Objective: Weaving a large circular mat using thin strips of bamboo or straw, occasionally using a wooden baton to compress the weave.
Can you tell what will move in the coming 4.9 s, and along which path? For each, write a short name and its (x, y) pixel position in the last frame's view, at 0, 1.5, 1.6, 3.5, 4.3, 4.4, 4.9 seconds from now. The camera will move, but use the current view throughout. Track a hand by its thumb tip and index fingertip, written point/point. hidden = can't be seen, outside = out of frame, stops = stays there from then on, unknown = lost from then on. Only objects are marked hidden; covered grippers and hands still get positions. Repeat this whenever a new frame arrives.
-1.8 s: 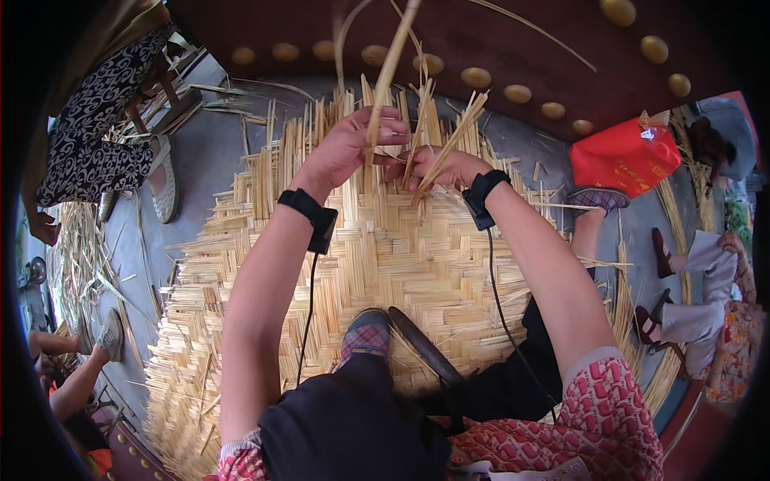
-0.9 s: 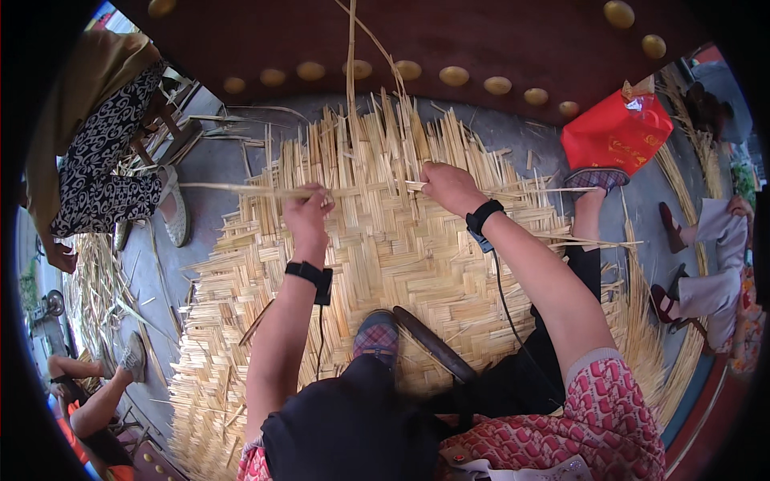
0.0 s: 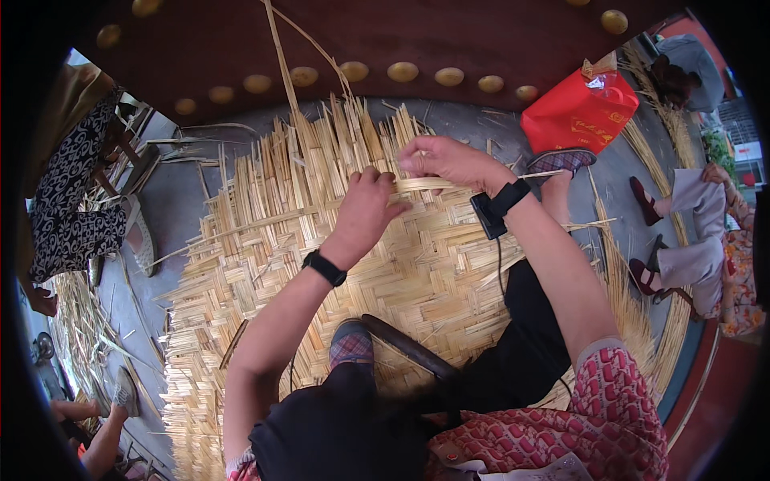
long thin reed strip: (259, 224) (259, 224) (259, 224) (259, 224) (259, 224) (259, 224) (209, 220)
left hand: (389, 188)/(374, 181) (371, 148)/(374, 149) (376, 148)/(379, 149) (414, 187)/(409, 175) (269, 277)/(269, 269) (264, 280)/(264, 271) (257, 230)/(247, 213)
right hand: (412, 168)/(416, 167) (396, 178)/(397, 167) (398, 175)/(399, 163) (456, 166)/(457, 160) (437, 164)/(439, 157) (437, 167)/(438, 157) (369, 170)/(379, 162)

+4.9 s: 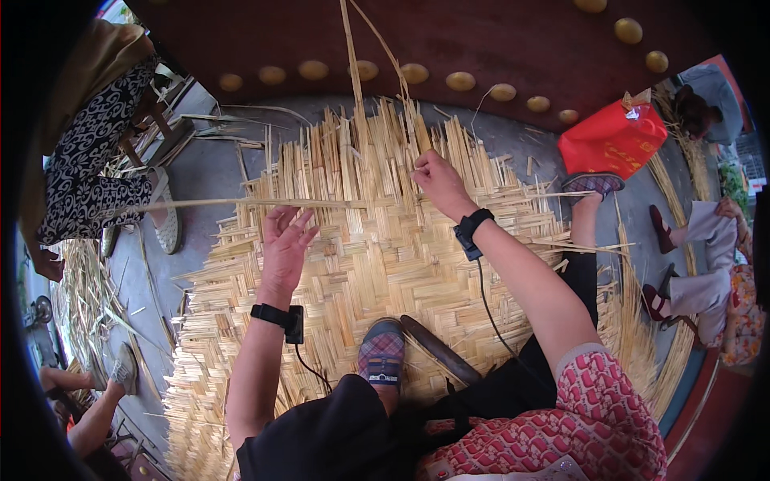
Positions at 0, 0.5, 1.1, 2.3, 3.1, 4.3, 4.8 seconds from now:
long thin reed strip: (247, 202) (246, 222) (251, 226) (246, 224) (257, 319) (238, 205) (204, 224)
left hand: (299, 218)/(288, 200) (329, 203)/(333, 194) (325, 207)/(327, 199) (324, 211)/(320, 199) (310, 190)/(312, 181) (309, 197)/(308, 185) (253, 192)/(263, 180)
right hand: (417, 172)/(426, 165) (419, 157)/(416, 158) (418, 176)/(426, 172) (391, 190)/(399, 184) (366, 220)/(364, 216) (349, 196)/(346, 193) (303, 206)/(295, 199)

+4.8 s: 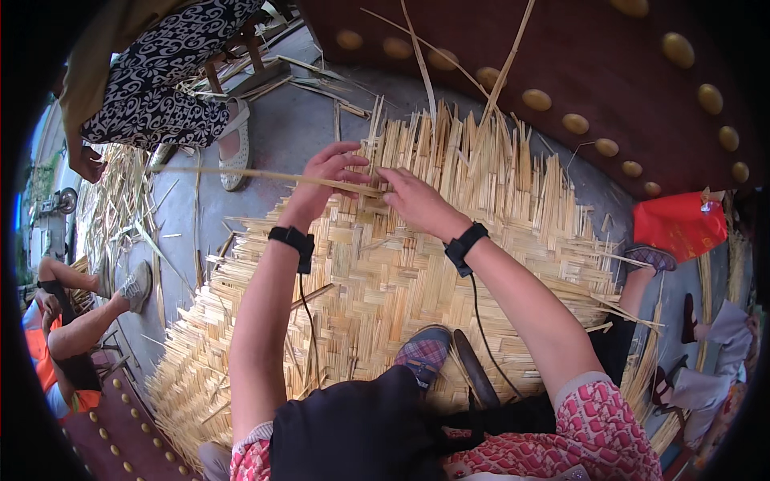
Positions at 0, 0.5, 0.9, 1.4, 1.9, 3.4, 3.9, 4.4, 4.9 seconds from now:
long thin reed strip: (271, 176) (314, 322) (360, 93) (381, 85) (278, 177) hidden hidden hidden (282, 187)
short reed strips: hidden hidden hidden hidden hidden (217, 415) (229, 398) (326, 334) (436, 269)
left hand: (342, 161)/(355, 152) (367, 168)/(369, 158) (364, 169)/(370, 160) (372, 185)/(372, 170) (352, 187)/(353, 179) (234, 393)/(231, 387) (212, 384)/(211, 382) (282, 275)/(281, 263) (436, 255)/(431, 245)
right hand: (391, 192)/(383, 182) (397, 216)/(385, 208) (389, 189)/(391, 183) (392, 193)/(399, 188) (380, 220)/(381, 188) (418, 347)/(413, 341) (419, 351)/(413, 339) (407, 331)/(405, 326) (458, 318)/(460, 314)

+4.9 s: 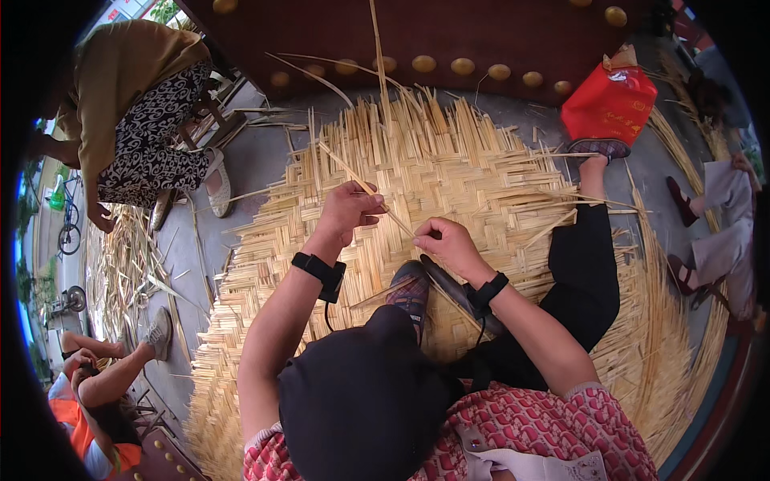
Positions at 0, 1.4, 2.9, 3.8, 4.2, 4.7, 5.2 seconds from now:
dark flat weaving blade: (452, 289) (452, 289) (434, 242) (408, 229) (403, 221) stops
short reed strips: (367, 190) (395, 106) (347, 169) (345, 159) (367, 107) (371, 110) (375, 120)
left hand: (378, 194)/(374, 191) (369, 239)/(372, 234) (369, 193)/(369, 190) (364, 186)/(364, 178) (381, 138)/(383, 131) (383, 137)/(385, 128) (384, 145)/(388, 139)
right hand: (416, 240)/(419, 239) (393, 154)/(394, 151) (452, 290)/(445, 258) (414, 275)/(414, 246) (405, 271)/(408, 237) stops

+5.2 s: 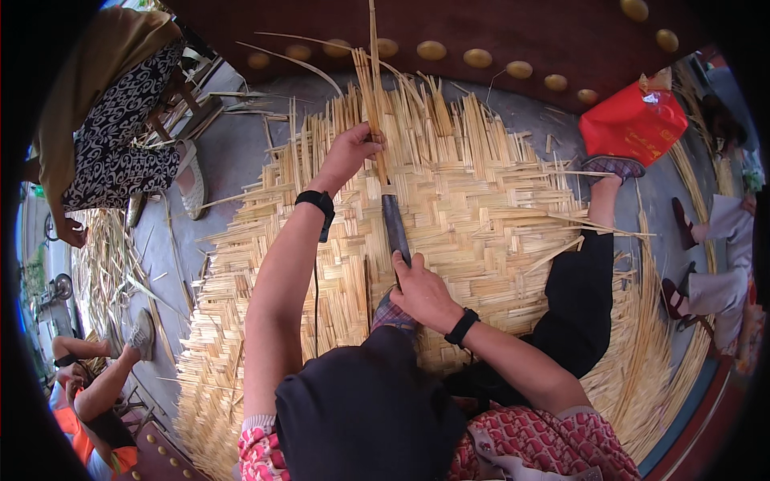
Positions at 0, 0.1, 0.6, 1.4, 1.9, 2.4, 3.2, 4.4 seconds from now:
dark flat weaving blade: (397, 236) (396, 237) (401, 245) (395, 260) (411, 270) stops
short reed strips: (372, 118) (369, 119) (395, 127) (385, 128) (385, 128) (385, 128) hidden hidden
left hand: (381, 146)/(385, 139) (380, 151)/(384, 143) (387, 170)/(388, 160) (381, 181)/(386, 162) (392, 215)/(414, 189) (412, 223)/(438, 201) (397, 207)/(422, 191) unknown
right hand: (399, 289)/(402, 254) (399, 290)/(402, 255) (405, 301)/(405, 266) (413, 319)/(405, 284) (423, 172)/(428, 167) (434, 125)/(436, 122) (547, 333)/(553, 315) (609, 397)/(613, 389)

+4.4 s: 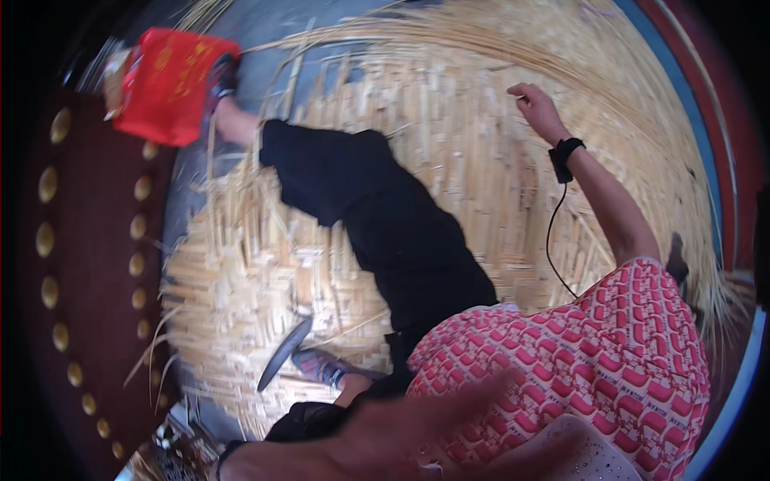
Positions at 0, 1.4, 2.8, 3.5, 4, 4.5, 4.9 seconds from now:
long wide reed strip: hidden hidden (405, 50) (205, 328) (236, 352) (236, 357) (239, 348)
left hand: outside/(475, 411) (223, 279)/(235, 270) (275, 272)/(262, 232) (209, 320)/(210, 317) (231, 351)/(236, 347) (235, 371)/(231, 368) (219, 380)/(212, 380)
right hand: (526, 102)/(517, 93) (568, 159)/(565, 145) (583, 148)/(580, 144) (226, 285)/(230, 284) (253, 302)/(250, 298) (247, 323)/(238, 315) (264, 325)/(268, 311)

